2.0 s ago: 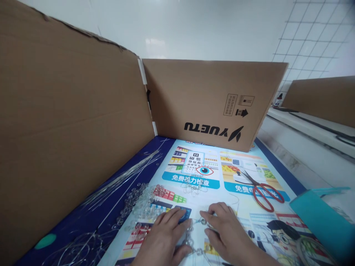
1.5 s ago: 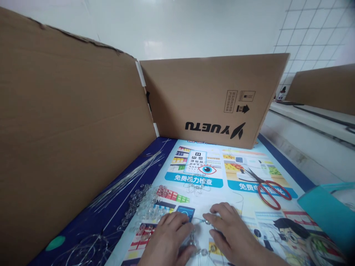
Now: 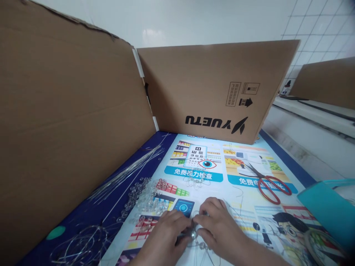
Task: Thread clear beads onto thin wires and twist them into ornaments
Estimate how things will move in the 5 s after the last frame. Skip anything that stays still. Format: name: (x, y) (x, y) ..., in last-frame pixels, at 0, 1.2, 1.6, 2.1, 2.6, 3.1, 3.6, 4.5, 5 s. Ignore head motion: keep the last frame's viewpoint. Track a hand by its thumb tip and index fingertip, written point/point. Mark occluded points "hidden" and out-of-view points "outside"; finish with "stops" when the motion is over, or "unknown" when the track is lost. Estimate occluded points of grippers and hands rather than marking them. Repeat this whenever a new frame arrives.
wire ornament with clear beads: (199, 235) (203, 236) (204, 236) (206, 236) (205, 235) (206, 236) (206, 232) (205, 227) (202, 230)
left hand: (184, 236)/(193, 232) (181, 224)/(186, 225) (190, 214)/(193, 212) (194, 211)/(196, 218) (196, 217)/(200, 226) (195, 217)/(200, 224) (199, 209)/(197, 222) (197, 206)/(198, 216) (198, 207)/(200, 216)
right hand: (200, 230)/(195, 226) (221, 217)/(216, 214) (221, 223)/(222, 229) (218, 213)/(219, 222) (213, 212)/(213, 221) (214, 211)/(215, 220) (213, 211)/(211, 218) (242, 237)/(234, 220) unknown

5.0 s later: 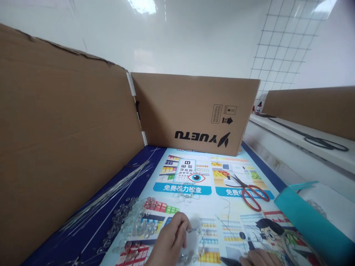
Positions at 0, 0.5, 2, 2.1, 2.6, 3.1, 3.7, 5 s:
wire ornament with clear beads: (192, 244) (192, 246) (191, 251) (191, 252) (190, 249) (189, 247) (189, 246) (191, 244)
yellow-handled pliers: hidden (225, 248) (214, 241) (214, 240) (214, 239) (210, 236) (209, 234) (212, 233)
left hand: (188, 221)/(189, 230) (189, 223)/(190, 234) (186, 232)/(190, 238) (186, 232)/(190, 238) (186, 225)/(188, 236) (185, 229)/(188, 234) (185, 228)/(188, 232) (190, 225)/(187, 227)

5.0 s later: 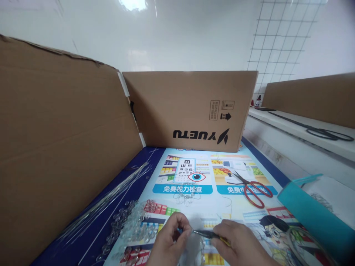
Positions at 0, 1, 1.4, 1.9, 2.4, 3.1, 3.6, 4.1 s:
wire ornament with clear beads: (192, 248) (191, 259) (189, 261) (189, 261) (190, 259) (193, 257) (193, 254) (193, 251)
yellow-handled pliers: (214, 236) (215, 239) (214, 242) (214, 243) (215, 240) (216, 240) (217, 237) (225, 226)
left hand: (191, 228)/(188, 230) (193, 233)/(191, 233) (193, 236)/(191, 235) (194, 235)/(191, 234) (193, 232)/(191, 233) (194, 232)/(192, 236) (193, 229)/(192, 232) (190, 225)/(189, 229)
right hand: (218, 240)/(219, 245) (216, 244)/(217, 248) (214, 247)/(218, 252) (216, 246)/(222, 255) (219, 246)/(220, 250) (218, 245)/(222, 250) (218, 241)/(222, 246) (226, 229)/(228, 230)

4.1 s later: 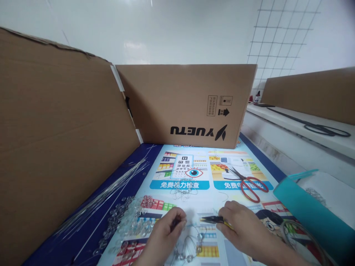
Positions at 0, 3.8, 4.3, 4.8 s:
wire ornament with clear beads: (188, 245) (181, 232) (182, 242) (182, 245)
yellow-handled pliers: (221, 220) (217, 225) (215, 227) (213, 228)
left hand: (185, 220)/(185, 223) (175, 211)/(180, 216) (174, 211)/(179, 214) (170, 229)/(172, 233)

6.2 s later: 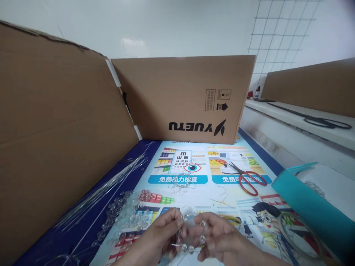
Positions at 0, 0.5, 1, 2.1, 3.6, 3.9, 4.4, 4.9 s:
wire ornament with clear beads: (191, 235) (187, 228) (188, 229) (183, 230) (185, 228) (185, 232) stops
yellow-handled pliers: (229, 220) (229, 220) (229, 220) (229, 220) (219, 212) (224, 211) (231, 209) (231, 209)
left hand: (187, 217)/(181, 227) (182, 210)/(178, 220) (182, 210)/(177, 220) (170, 221)/(176, 223) (168, 225)/(180, 216) (170, 222)/(182, 215) (172, 220)/(183, 215) (174, 219)/(182, 219)
right hand: (211, 253)/(199, 222) (208, 239)/(199, 219) (204, 238)/(199, 219) (194, 229)/(197, 231) (223, 216)/(219, 214) (222, 215)/(218, 211) (200, 223)/(199, 218) (203, 221)/(199, 216)

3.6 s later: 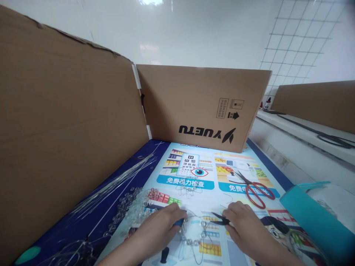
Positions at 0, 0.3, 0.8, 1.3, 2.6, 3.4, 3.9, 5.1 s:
wire ornament with clear beads: (192, 232) (193, 235) (192, 236) (193, 236) (191, 237) (195, 236) (196, 232) (197, 226)
yellow-handled pliers: (227, 220) (232, 220) (239, 219) stops
left hand: (177, 226)/(188, 219) (178, 224)/(190, 218) (180, 222)/(190, 218) (182, 222)/(189, 223) (176, 222)/(183, 220) (177, 221)/(182, 222) (180, 219)/(186, 223) (184, 215)/(195, 214)
right hand: (231, 224)/(226, 223) (230, 223)/(225, 219) (207, 229)/(206, 224) (210, 227)/(206, 222) (193, 228)/(187, 225) (202, 215)/(193, 215) (214, 217)/(207, 217) (220, 229)/(211, 219)

